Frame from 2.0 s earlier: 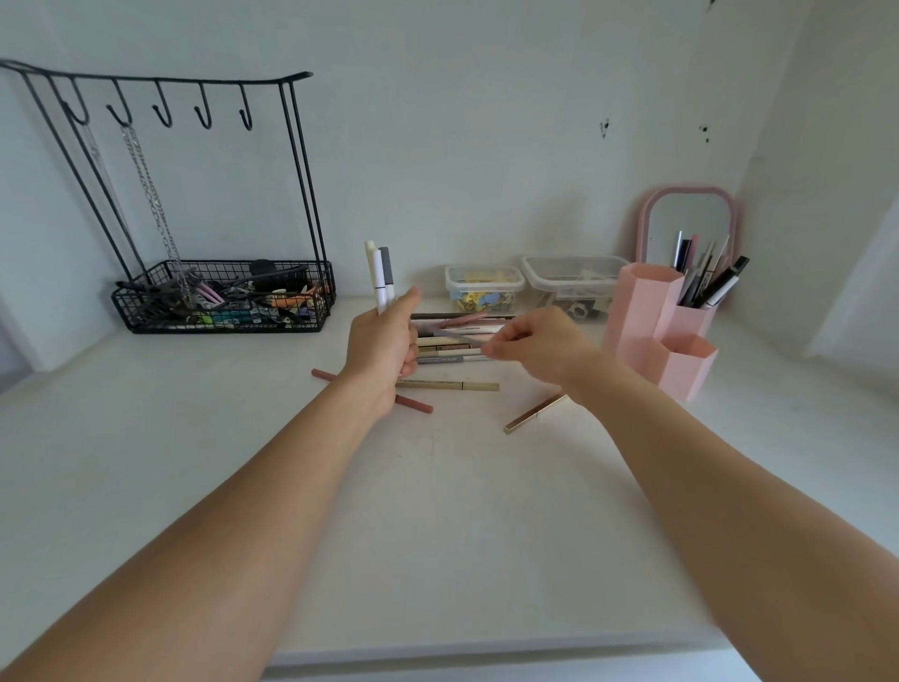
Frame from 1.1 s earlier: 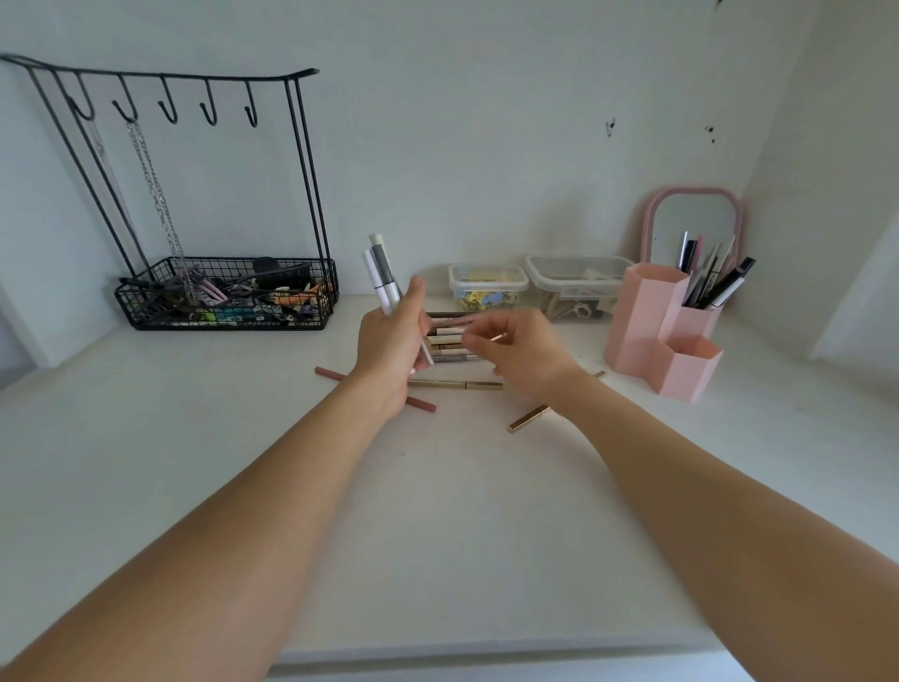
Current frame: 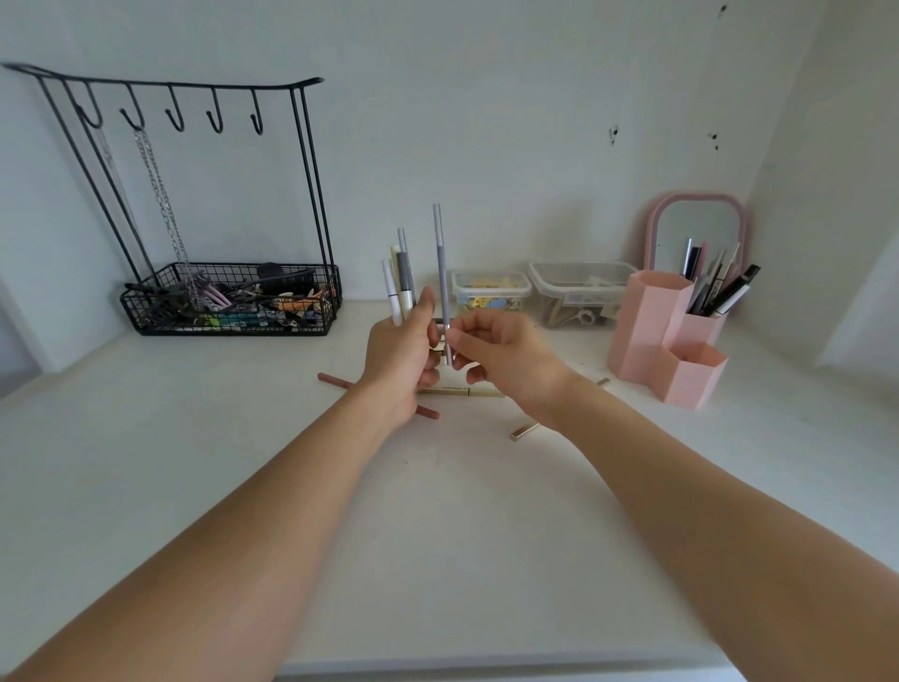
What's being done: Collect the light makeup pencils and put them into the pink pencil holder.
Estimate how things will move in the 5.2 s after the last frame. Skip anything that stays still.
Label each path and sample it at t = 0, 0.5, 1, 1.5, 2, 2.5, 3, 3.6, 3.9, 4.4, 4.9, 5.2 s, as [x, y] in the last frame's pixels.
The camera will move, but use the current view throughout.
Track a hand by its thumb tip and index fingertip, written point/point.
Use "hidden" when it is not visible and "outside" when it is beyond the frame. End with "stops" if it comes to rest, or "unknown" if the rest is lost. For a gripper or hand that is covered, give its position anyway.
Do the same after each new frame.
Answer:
bunch of light makeup pencils: [403, 298] [413, 298] [386, 296] [380, 295] [393, 296] [426, 302] [445, 308] [402, 297] [405, 297] [433, 300] [451, 306] [464, 320]
silver makeup pencil: [442, 284] [421, 284] [387, 279] [377, 268] [394, 268] [433, 276] [452, 276] hidden hidden hidden hidden hidden
white pencil with beige cap: hidden hidden [470, 358] [480, 356] [484, 307] [468, 285] [462, 291] [407, 277] [408, 280] [440, 279] [452, 281] hidden
dusty pink makeup pencil: hidden hidden hidden hidden [480, 360] [480, 360] [480, 360] [480, 360] [494, 352] [479, 285] [463, 302] [477, 317]
left hand: [431, 287]/[432, 335] [470, 299]/[457, 328] [417, 280]/[419, 319] [417, 271]/[414, 317] [433, 287]/[417, 329] [478, 285]/[467, 333] [501, 314]/[476, 345] [453, 292]/[432, 322] [444, 292]/[428, 331] [471, 279]/[458, 343] [513, 340]/[490, 352] [509, 359]/[470, 359]
right hand: [448, 334]/[448, 342] [442, 354]/[443, 358] [496, 345]/[489, 334] [498, 361]/[494, 358] [501, 324]/[499, 335] [471, 310]/[459, 318] [465, 329]/[457, 327] [516, 360]/[508, 355] [512, 354]/[506, 353] [478, 294]/[470, 302] [459, 330]/[465, 315] [494, 265]/[494, 221]

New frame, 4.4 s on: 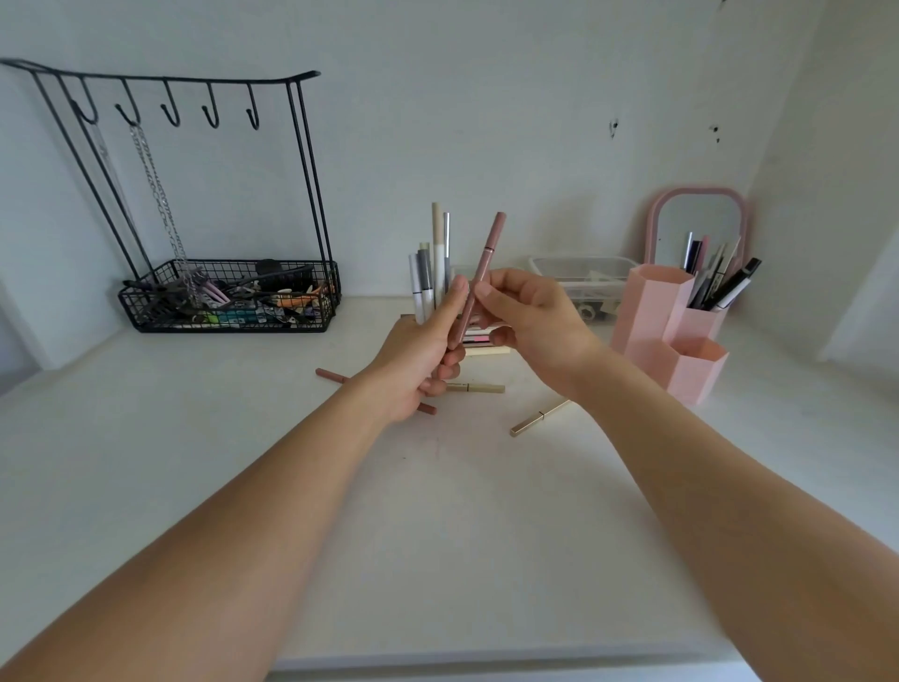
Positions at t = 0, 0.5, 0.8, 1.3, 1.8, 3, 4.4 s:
bunch of light makeup pencils: [431, 295] [450, 301] [463, 315] [466, 312] [391, 290] stops
dusty pink makeup pencil: [478, 280] [461, 296] [476, 312] [480, 315] [404, 280] [399, 283] hidden
cream makeup pencil: [478, 352] [478, 352] [478, 352] [478, 352] [478, 352] [420, 326] [352, 273]
left hand: [470, 274]/[457, 338] [512, 335]/[489, 347] [508, 354]/[469, 355] [499, 349]/[468, 357] [435, 294]/[420, 315] [432, 299]/[428, 320] [424, 302]/[409, 327]
right hand: [477, 288]/[469, 297] [457, 325]/[464, 310] [492, 259]/[492, 215] [496, 263]/[489, 238] [491, 363]/[490, 359] [481, 323]/[481, 315] [446, 347]/[454, 331]

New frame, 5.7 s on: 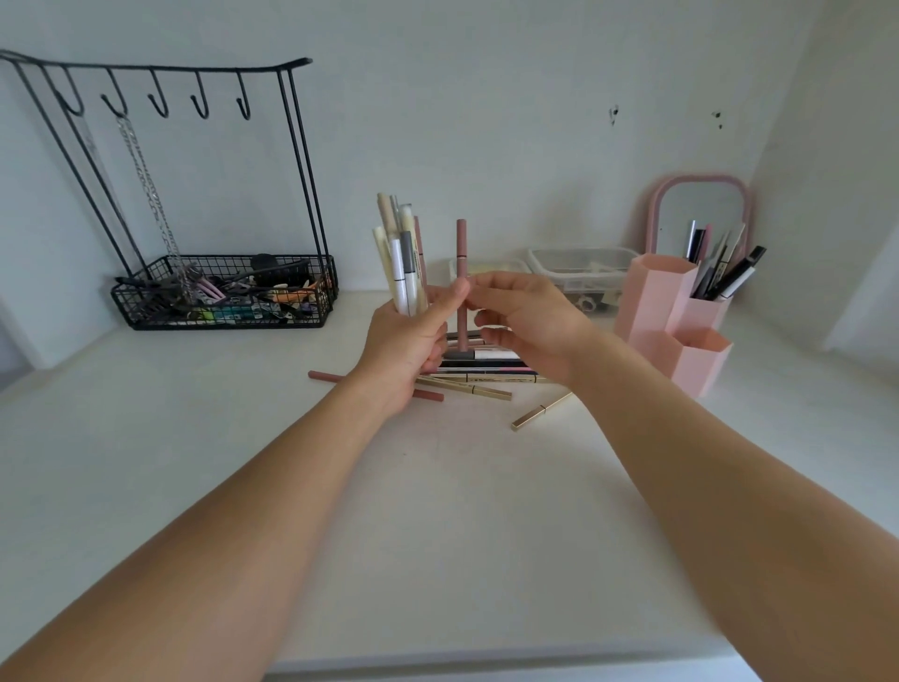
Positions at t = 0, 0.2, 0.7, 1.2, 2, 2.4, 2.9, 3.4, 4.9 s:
bunch of light makeup pencils: [406, 285] [421, 289] [424, 286] [389, 279] [418, 286] [445, 292] [401, 282] [400, 279] [406, 283]
cream makeup pencil: [389, 271] [404, 274] [405, 272] [370, 262] [400, 268] hidden hidden hidden hidden
dusty pink makeup pencil: [462, 284] [456, 292] [442, 279] [404, 261] [438, 265] hidden hidden hidden hidden
white pencil with grey cap: [475, 356] [475, 356] [475, 356] [475, 356] [460, 281] [463, 292] [414, 273] [417, 266] hidden
white pencil with clear cap: hidden hidden hidden hidden hidden hidden [524, 352] [498, 290] [425, 276]
left hand: [471, 276]/[463, 301] [488, 307]/[461, 324] [471, 302]/[457, 331] [438, 275]/[411, 311] [492, 308]/[461, 319] [499, 331]/[480, 332] [450, 284]/[423, 313] [454, 270]/[445, 307] [458, 287]/[439, 304]
right hand: [463, 292]/[453, 296] [460, 302]/[452, 304] [461, 288]/[468, 308] [509, 356]/[507, 355] [461, 300]/[462, 301] [454, 318]/[463, 318] [546, 354]/[544, 342] [506, 318]/[510, 320] [553, 341]/[540, 342]

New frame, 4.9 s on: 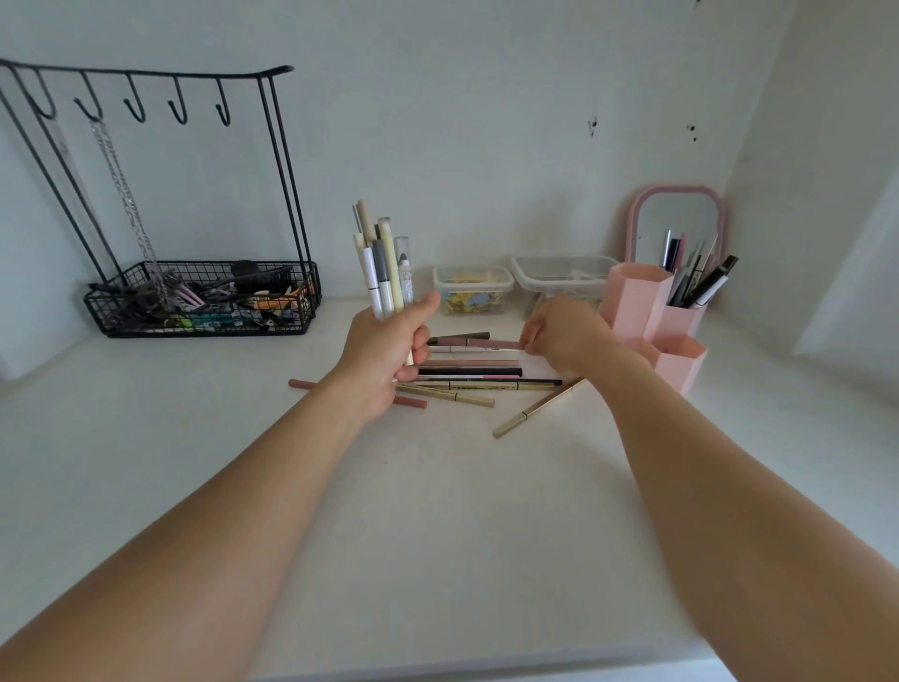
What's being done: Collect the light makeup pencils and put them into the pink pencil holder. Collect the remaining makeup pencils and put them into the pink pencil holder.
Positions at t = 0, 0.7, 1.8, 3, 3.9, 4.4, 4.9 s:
bunch of light makeup pencils: [388, 291] [397, 289] [620, 354] [630, 233] [644, 264] stops
dusty pink makeup pencil: [494, 345] [429, 275] hidden hidden hidden hidden hidden
slim coral makeup pencil: [358, 394] [358, 394] [358, 394] [358, 394] [358, 394] [358, 394] [392, 410]
slim gold makeup pencil: [445, 395] [445, 395] [445, 395] [445, 395] [445, 395] [452, 403] [458, 410]
left hand: [441, 295]/[421, 312] [456, 298]/[441, 312] [526, 357]/[512, 331] [494, 350]/[496, 344] [436, 324]/[430, 309] [403, 336]/[377, 325] [418, 328]/[399, 330]
right hand: [536, 348]/[523, 349] [435, 342]/[432, 338] [587, 343]/[592, 341] [611, 245]/[611, 235] [457, 335]/[450, 318] [455, 352]/[455, 346] [450, 366]/[467, 371]

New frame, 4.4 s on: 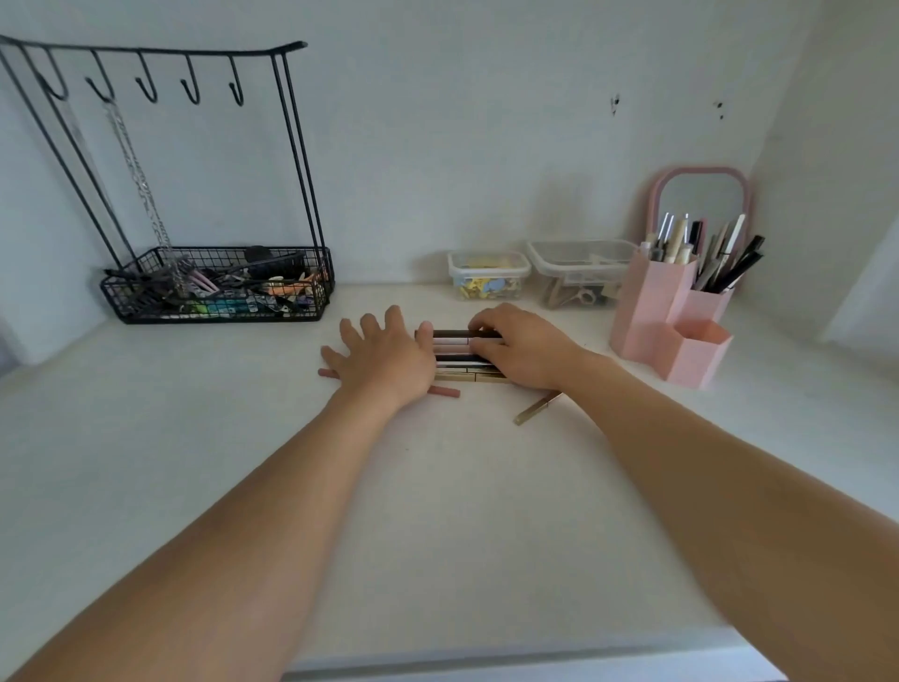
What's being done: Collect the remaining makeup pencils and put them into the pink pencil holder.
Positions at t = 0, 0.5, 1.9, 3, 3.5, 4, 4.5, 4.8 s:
slim coral makeup pencil: [391, 382] [422, 395] [427, 295] [422, 294] [474, 296] [459, 290] [436, 296] [437, 292]
slim gold makeup pencil: [475, 377] [475, 377] [475, 377] [520, 331] [463, 294] [446, 293] [426, 297] [425, 290]
navy makeup pencil: hidden hidden [513, 381] [513, 381] [513, 381] [513, 381] [518, 382] [514, 322]
left hand: [420, 322]/[392, 311] [435, 314]/[415, 316] [428, 277]/[456, 304] [406, 287]/[423, 293] [478, 295]/[495, 299] [445, 286]/[471, 296] [411, 274]/[456, 291] [440, 283]/[453, 302]
right hand: [472, 338]/[472, 333] [469, 352]/[487, 357] [462, 341]/[469, 354] [515, 328]/[521, 335] [471, 320]/[470, 329] [471, 331]/[471, 335] [514, 382]/[510, 377] [508, 319]/[509, 326]

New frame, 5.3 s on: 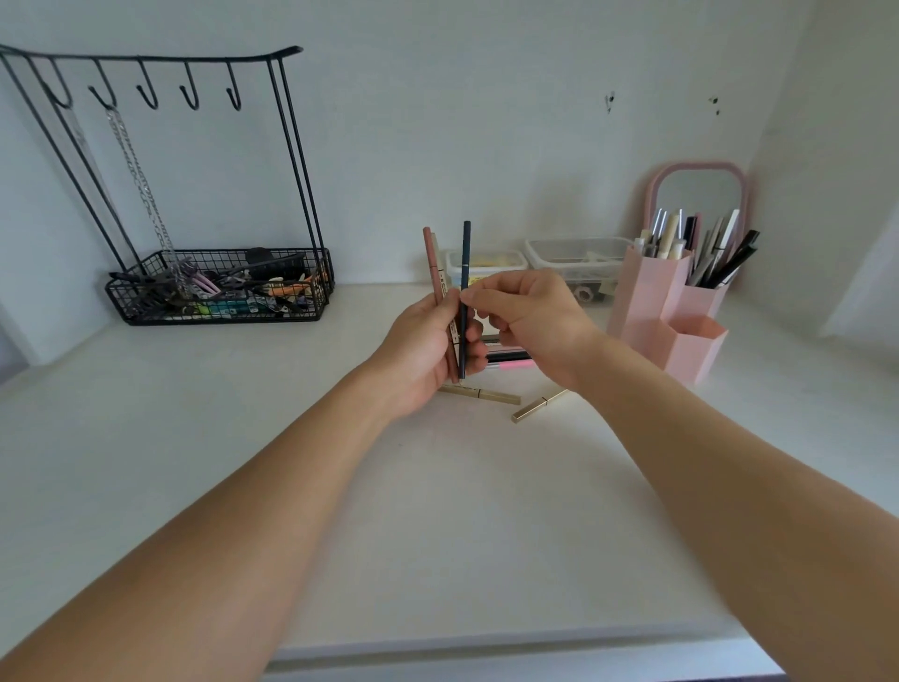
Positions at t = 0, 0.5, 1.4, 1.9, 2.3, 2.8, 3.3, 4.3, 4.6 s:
slim gold makeup pencil: [445, 298] [425, 291] [390, 279] [434, 286] hidden hidden hidden hidden hidden
navy makeup pencil: [464, 298] [445, 290] [386, 283] [428, 290] [412, 279] [373, 277] [375, 288] stops
silver pencil with bright pink ends: [499, 364] [499, 364] [479, 330] [447, 282] [418, 271] [376, 253] [371, 263] [374, 260] [367, 257]
black makeup pencil: [499, 357] [499, 357] [499, 357] [499, 357] [499, 357] [472, 360] [475, 341] [407, 291] [403, 284]
left hand: [454, 292]/[476, 310] [466, 278]/[479, 306] [382, 275]/[408, 297] [463, 286]/[458, 307] [427, 284]/[433, 308] [399, 256]/[399, 290] [401, 259]/[394, 304] [414, 263]/[416, 303] [408, 254]/[413, 297]
right hand: [468, 297]/[468, 306] [457, 312]/[455, 307] [508, 339]/[510, 344] [445, 322]/[445, 331] [447, 332]/[451, 325] [505, 357]/[502, 355] [498, 346]/[500, 349] [429, 343]/[449, 349] [430, 348]/[441, 358]

